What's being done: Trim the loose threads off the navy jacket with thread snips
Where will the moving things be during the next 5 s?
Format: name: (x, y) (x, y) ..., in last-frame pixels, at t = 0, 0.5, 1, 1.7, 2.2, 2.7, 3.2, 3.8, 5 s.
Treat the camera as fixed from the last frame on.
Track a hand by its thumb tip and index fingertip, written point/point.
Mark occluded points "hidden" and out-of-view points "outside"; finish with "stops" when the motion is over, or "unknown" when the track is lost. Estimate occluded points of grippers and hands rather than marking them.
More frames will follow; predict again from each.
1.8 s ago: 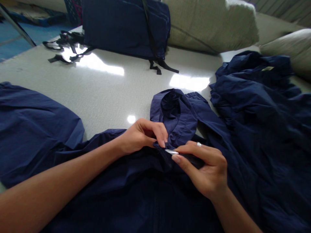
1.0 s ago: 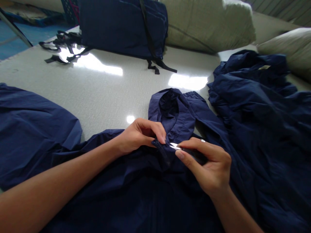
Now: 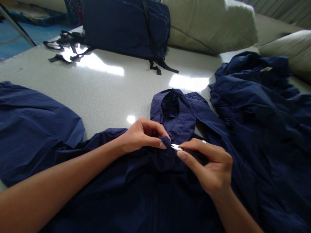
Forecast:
metal thread snips: (185, 150) (184, 150) (185, 150) (184, 150) (184, 150) (186, 150) (184, 151) (184, 153) (183, 159)
left hand: (169, 149)/(168, 141) (169, 149)/(168, 141) (169, 149)/(167, 141) (168, 148)/(167, 140) (168, 148)/(168, 141) (167, 147)/(167, 140) (167, 148)/(165, 142) (166, 149)/(165, 144) (163, 157)/(164, 151)
right hand: (177, 149)/(178, 151) (177, 149)/(178, 152) (178, 148)/(179, 152) (177, 148)/(177, 151) (177, 148)/(178, 152) (179, 147)/(180, 151) (177, 150)/(179, 152) (177, 151)/(178, 150) (178, 157)/(176, 156)

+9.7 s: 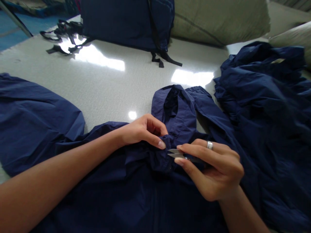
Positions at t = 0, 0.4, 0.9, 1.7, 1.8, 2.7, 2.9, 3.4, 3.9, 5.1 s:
metal thread snips: (185, 156) (185, 156) (185, 156) (185, 156) (185, 157) (185, 155) (185, 156) (184, 155) (195, 150) (186, 150)
left hand: (166, 150)/(165, 145) (166, 150)/(164, 144) (167, 150)/(163, 143) (166, 151)/(162, 143) (166, 151)/(162, 143) (166, 151)/(163, 143) (167, 151)/(163, 143) (167, 151)/(163, 144) (168, 148)/(161, 142) (170, 144)/(165, 139)
right hand: (179, 154)/(178, 152) (180, 154)/(180, 152) (179, 155)/(181, 152) (178, 156)/(180, 154) (178, 156)/(180, 154) (179, 153)/(179, 153) (179, 153)/(179, 154) (179, 152)/(180, 155) (179, 148)/(183, 148) (176, 144)/(174, 146)

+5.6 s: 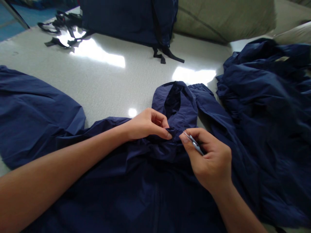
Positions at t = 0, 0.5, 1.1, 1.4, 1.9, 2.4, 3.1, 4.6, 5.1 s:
metal thread snips: (194, 142) (189, 143) (198, 137) (208, 134) (192, 142) (202, 135) (202, 136) (191, 175) (203, 147)
left hand: (173, 140)/(166, 134) (173, 139)/(166, 135) (174, 142)/(168, 135) (172, 143)/(177, 136) (173, 139)/(178, 132) (171, 139)/(172, 136) (169, 149)/(168, 144) (179, 123)/(164, 129) (177, 123)/(166, 128)
right hand: (182, 138)/(180, 142) (179, 139)/(177, 141) (186, 132)/(185, 137) (194, 131)/(192, 144) (178, 138)/(173, 125) (188, 135)/(186, 141) (186, 136)/(186, 140) (182, 160)/(177, 161) (181, 147)/(183, 125)

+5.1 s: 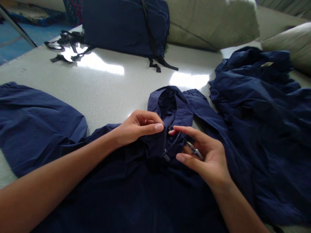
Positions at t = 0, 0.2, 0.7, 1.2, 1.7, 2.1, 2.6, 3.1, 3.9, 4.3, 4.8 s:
navy hooded jacket: (154, 177) (155, 179) (155, 185) (148, 184) stops
metal thread snips: (193, 150) (197, 156) (191, 188) (192, 191) (194, 194) (194, 194) (194, 189) (177, 178) (176, 167) (191, 151) (206, 155)
left hand: (168, 129)/(160, 133) (167, 152)/(162, 145) (145, 165)/(135, 180) (139, 164)/(128, 177) (140, 166)/(128, 178) (140, 167)/(127, 178) (143, 167)/(137, 172) (156, 151)/(153, 153) (164, 159)/(155, 162) (159, 152)/(154, 154) (149, 148)/(152, 150)
right hand: (174, 150)/(176, 130) (179, 149)/(188, 151) (191, 165)/(185, 170) (189, 167)/(184, 173) (191, 168)/(190, 177) (192, 165)/(192, 177) (190, 163)/(191, 170) (166, 163)/(166, 162) (167, 162)/(170, 173) (170, 150)/(173, 163) (188, 151)/(184, 166)

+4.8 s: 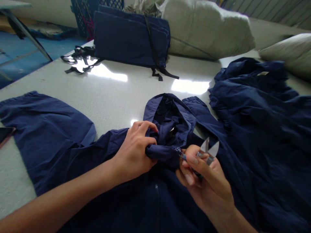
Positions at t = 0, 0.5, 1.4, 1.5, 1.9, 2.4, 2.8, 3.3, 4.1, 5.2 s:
navy hooded jacket: (153, 185) (153, 189) (155, 186) (155, 186) (153, 185) (153, 186) (152, 176) (153, 188) (153, 186) (151, 185)
metal thread snips: (205, 157) (196, 169) (209, 166) (213, 168) (217, 166) (219, 164) (214, 169) (222, 174) (216, 166) (186, 159)
left hand: (153, 152)/(155, 154) (155, 157)/(161, 164) (150, 162)/(146, 173) (150, 163)/(145, 174) (148, 161)/(140, 177) (147, 155)/(140, 174) (172, 184)/(149, 177) (161, 162)/(160, 161) (166, 161)/(156, 156) (163, 156)/(158, 158)
right hand: (188, 153)/(186, 167) (175, 162)/(174, 160) (183, 158)/(198, 168) (184, 158)/(199, 169) (188, 158)/(203, 167) (190, 157)/(203, 164) (189, 164)/(200, 171) (182, 157)/(203, 175) (183, 153)/(201, 169) (176, 161)/(177, 152)

